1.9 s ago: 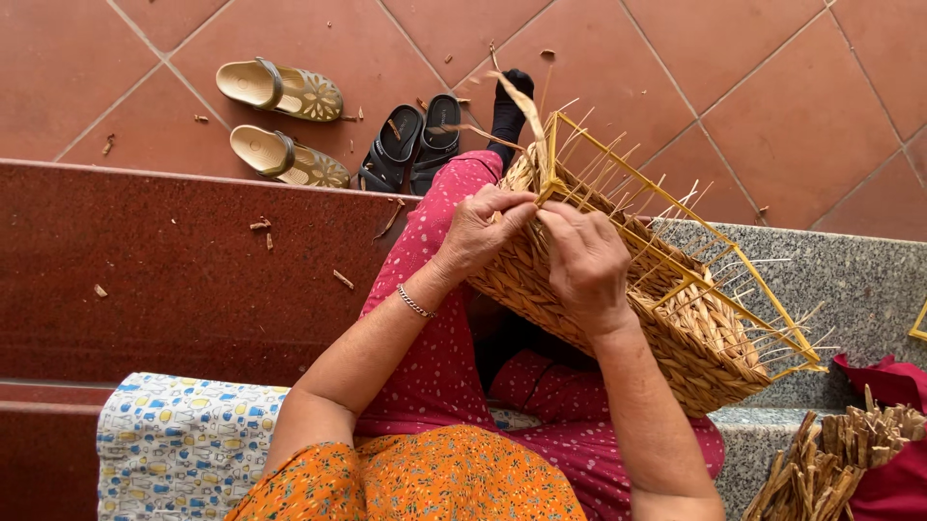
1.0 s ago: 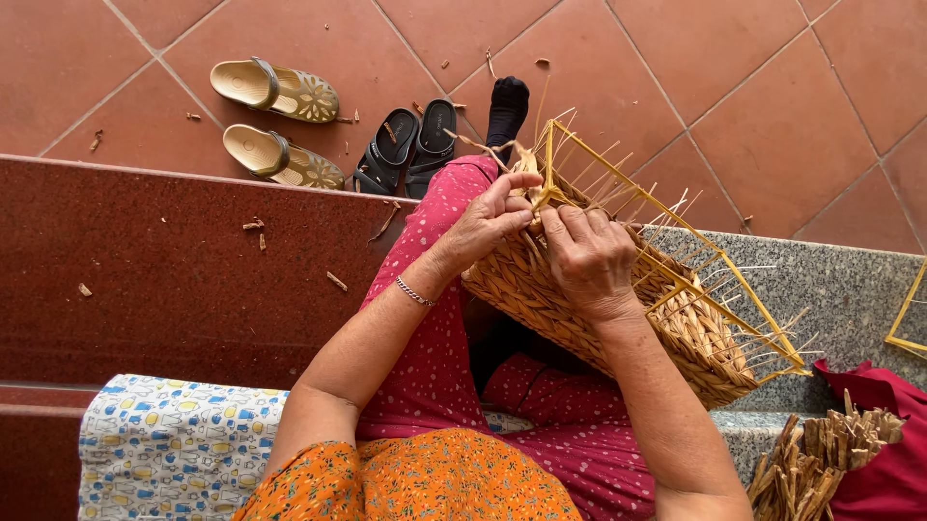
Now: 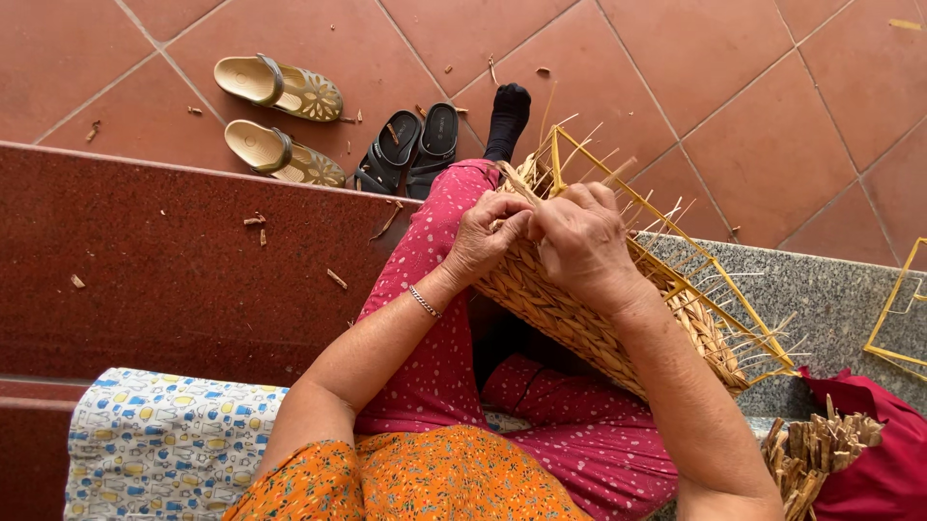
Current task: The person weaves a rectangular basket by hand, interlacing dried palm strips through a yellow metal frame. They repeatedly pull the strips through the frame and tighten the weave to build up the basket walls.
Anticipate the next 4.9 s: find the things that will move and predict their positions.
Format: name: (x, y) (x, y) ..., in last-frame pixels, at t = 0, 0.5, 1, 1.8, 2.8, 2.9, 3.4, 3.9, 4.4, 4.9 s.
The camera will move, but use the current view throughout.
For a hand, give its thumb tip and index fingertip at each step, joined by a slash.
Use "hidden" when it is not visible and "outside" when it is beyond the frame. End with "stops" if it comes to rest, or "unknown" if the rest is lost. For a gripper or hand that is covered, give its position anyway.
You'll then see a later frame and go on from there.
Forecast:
woven basket with yellow metal frame: (623, 287) (620, 290) (637, 298) (655, 308) (659, 306) (660, 303) (670, 309) (677, 308) (678, 318) (681, 325)
dried palm strip: (521, 188) (570, 252) (626, 291) (543, 285) (542, 333) (544, 332) (553, 330) (557, 326) (553, 316) (563, 332)
left hand: (527, 216)/(528, 210) (528, 216)/(529, 211) (538, 254)/(561, 239) (556, 239)/(571, 222) (559, 260)/(581, 235) (553, 256)/(587, 230) (566, 275)/(584, 259) (556, 272)/(560, 263) (565, 243)/(567, 238) (582, 254)/(579, 249)
right hand: (544, 229)/(541, 229) (595, 283)/(625, 295) (669, 333)/(677, 321) (532, 310)/(539, 307) (587, 249)/(588, 246) (588, 249)/(590, 246) (582, 259)/(572, 263) (585, 255)/(578, 250) (573, 272)/(581, 281) (616, 288)/(625, 282)

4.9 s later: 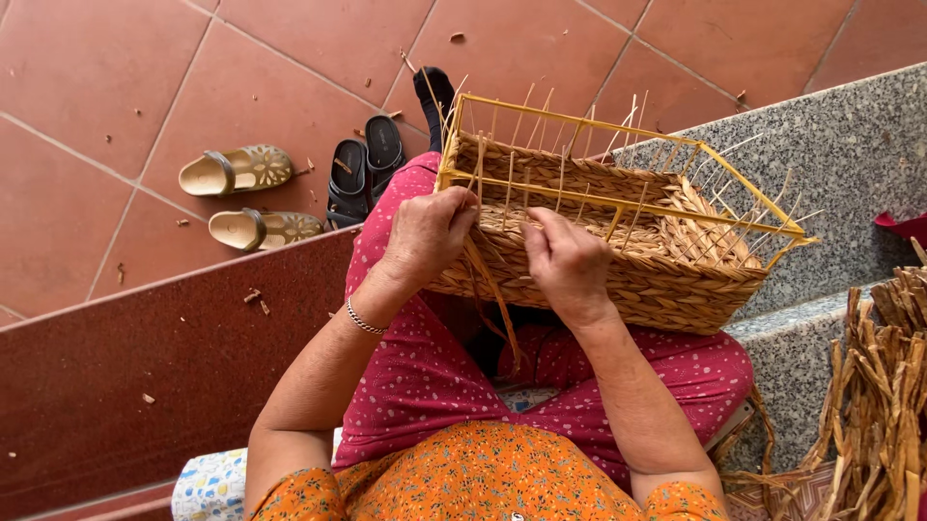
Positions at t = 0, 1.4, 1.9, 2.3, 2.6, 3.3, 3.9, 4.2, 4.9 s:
woven basket with yellow metal frame: (600, 232) (548, 236) (552, 237) (562, 239) (610, 231) (614, 236) (603, 229) stops
dried palm strip: (490, 287) (459, 287) (462, 285) (471, 283) (513, 285) (518, 319) (508, 322) (500, 248) (511, 215)
dried palm strip: hidden (726, 398) (754, 443) (801, 462) (777, 353) (625, 312) (620, 298) (666, 346) (634, 269)
left hand: (474, 208)/(470, 204) (422, 212)/(421, 208) (428, 212)/(427, 210) (439, 210)/(437, 209) (480, 208)/(478, 196) (461, 245)/(460, 243) (469, 196)/(476, 181) (476, 216)/(486, 203) (477, 235)/(491, 217)
right hand: (523, 224)/(531, 215) (800, 371)/(799, 372) (709, 373)/(718, 371) (804, 410)/(814, 411) (799, 370)/(804, 360) (486, 222)/(504, 228) (466, 267)/(503, 250) (510, 261)/(511, 244) (519, 220)/(535, 213)

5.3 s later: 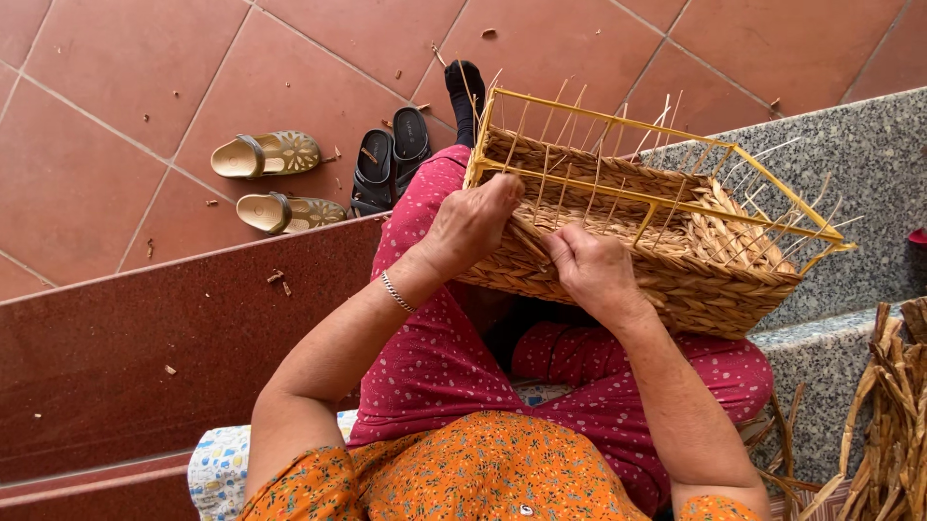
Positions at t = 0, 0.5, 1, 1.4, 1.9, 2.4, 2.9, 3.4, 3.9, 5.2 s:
dried palm strip: (533, 240) (656, 269) (654, 273) (558, 314) (542, 241) (653, 286) (581, 237) (577, 236) (572, 243) (607, 295)
left hand: (513, 201)/(515, 182) (508, 191)/(522, 167) (508, 218)/(534, 194) (533, 236)/(542, 205) (525, 212)/(520, 211) (540, 205)/(532, 157) (534, 218)/(549, 205) (548, 238)/(561, 206) (545, 213)/(541, 212) (575, 249)/(587, 211)
right hand: (544, 236)/(556, 246) (538, 227)/(542, 220) (544, 242)/(549, 221) (557, 224)/(558, 217) (545, 236)/(570, 246) (545, 254)/(560, 237) (599, 249)/(604, 235) (598, 236)/(602, 225) (592, 254)/(611, 260) (619, 245)/(623, 237)

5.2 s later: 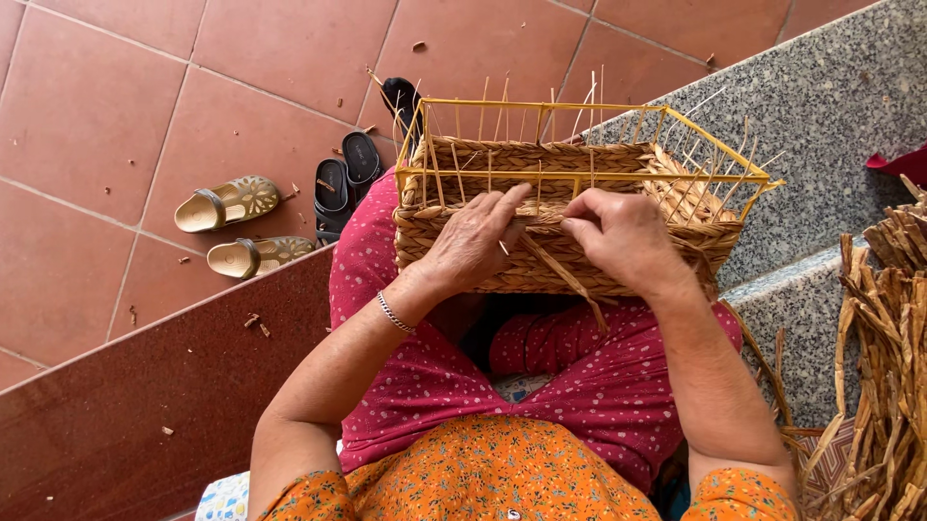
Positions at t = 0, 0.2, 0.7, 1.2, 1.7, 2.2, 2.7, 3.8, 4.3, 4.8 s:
woven basket with yellow metal frame: (565, 205) (571, 202) (575, 206) (574, 209) (583, 208) (579, 198) (572, 195) (567, 199) (572, 199) (581, 194)
dried palm strip: (562, 272) (560, 265) (565, 269) (581, 278) (583, 276) hidden hidden hidden hidden hidden
dried palm strip: hidden hidden hidden (723, 329) (771, 302) (666, 291) (669, 279) (593, 281) (549, 258) (579, 284)
left hand: (522, 233)/(524, 193) (502, 234)/(510, 219) (524, 207)/(517, 202) (535, 208)/(532, 201) (528, 220)/(535, 206) (513, 244)/(518, 235) (519, 201)/(516, 197) (537, 226)/(542, 188) (535, 208)/(526, 210) (550, 210)/(556, 195)
right hand: (562, 221)/(566, 212) (541, 223)/(562, 220) (573, 235)/(587, 228) (768, 337)/(769, 336) (797, 307)/(796, 301) (548, 227)/(557, 225) (535, 219)/(549, 211) (580, 211)/(580, 199) (574, 231)/(594, 232) (614, 298)/(644, 283)

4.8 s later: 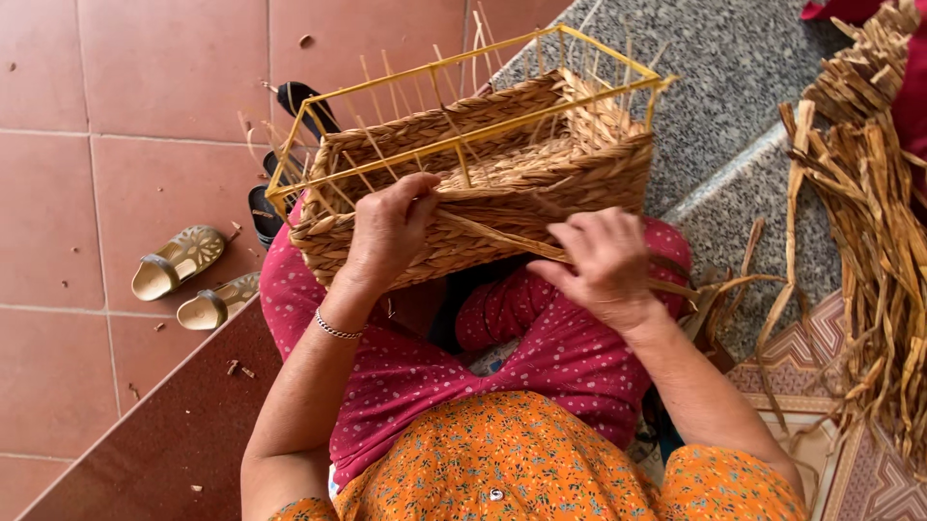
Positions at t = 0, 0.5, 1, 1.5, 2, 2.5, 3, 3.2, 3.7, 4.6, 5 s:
dried palm strip: (529, 243) (555, 271) (546, 275) (545, 270) (534, 269) (531, 239) (531, 239) (531, 239) (531, 239) (606, 225) (617, 236)
dried palm strip: (747, 253) (747, 253) (746, 238) (721, 275) (760, 308) (709, 271) (598, 286) (604, 283) (641, 276) (582, 234) (593, 248)
left hand: (435, 195)/(434, 177) (440, 192)/(439, 183) (430, 199)/(427, 189) (438, 198)/(438, 187) (426, 196)/(426, 185) (560, 287)/(560, 236) (502, 238)/(501, 241) (487, 236)/(489, 245) (529, 274)/(535, 252) (413, 223)/(413, 217) (418, 204)/(412, 207)
right hand: (540, 256)/(563, 231) (641, 284)/(645, 288) (740, 246)/(746, 249) (715, 281)/(730, 278) (774, 290)/(783, 280) (663, 282)/(685, 269) (679, 312)/(679, 307) (721, 309)/(726, 309) (567, 299)/(570, 279) (427, 194)/(429, 189) (429, 195)/(437, 188)

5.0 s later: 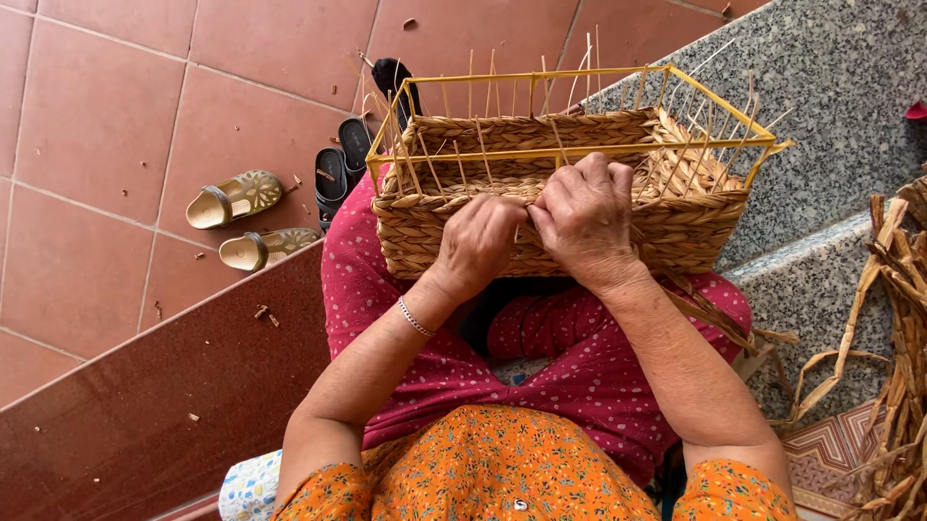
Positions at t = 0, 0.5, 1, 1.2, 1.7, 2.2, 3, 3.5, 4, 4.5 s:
woven basket with yellow metal frame: (558, 179) (556, 177) (552, 177) (554, 177) (551, 184) (550, 183) (543, 177) (509, 185) (520, 189) (520, 183)
dried palm strip: (687, 297) (672, 274) (588, 246) (617, 242) (587, 89) (583, 103) (474, 146) (421, 150) (454, 148) (555, 206)
dried palm strip: (692, 310) (682, 285) (595, 252) (621, 252) (545, 95) (536, 105) hidden hidden hidden hidden
left hand: (518, 212)/(514, 214) (521, 196)/(542, 169) (519, 204)/(543, 179) (530, 224)/(554, 202) (526, 188)/(518, 168) (531, 220)/(531, 188) (367, 173)/(368, 174) (328, 162)/(333, 177) (349, 165)/(353, 176) (349, 166)/(352, 176)
right hand: (533, 207)/(546, 203) (565, 249)/(577, 237) (600, 275)/(606, 239) (643, 280)/(644, 236) (572, 197)/(565, 184) (561, 183)/(551, 170) (590, 185)/(577, 168) (560, 202)/(550, 206) (557, 208)/(549, 200) (563, 239)/(563, 220)

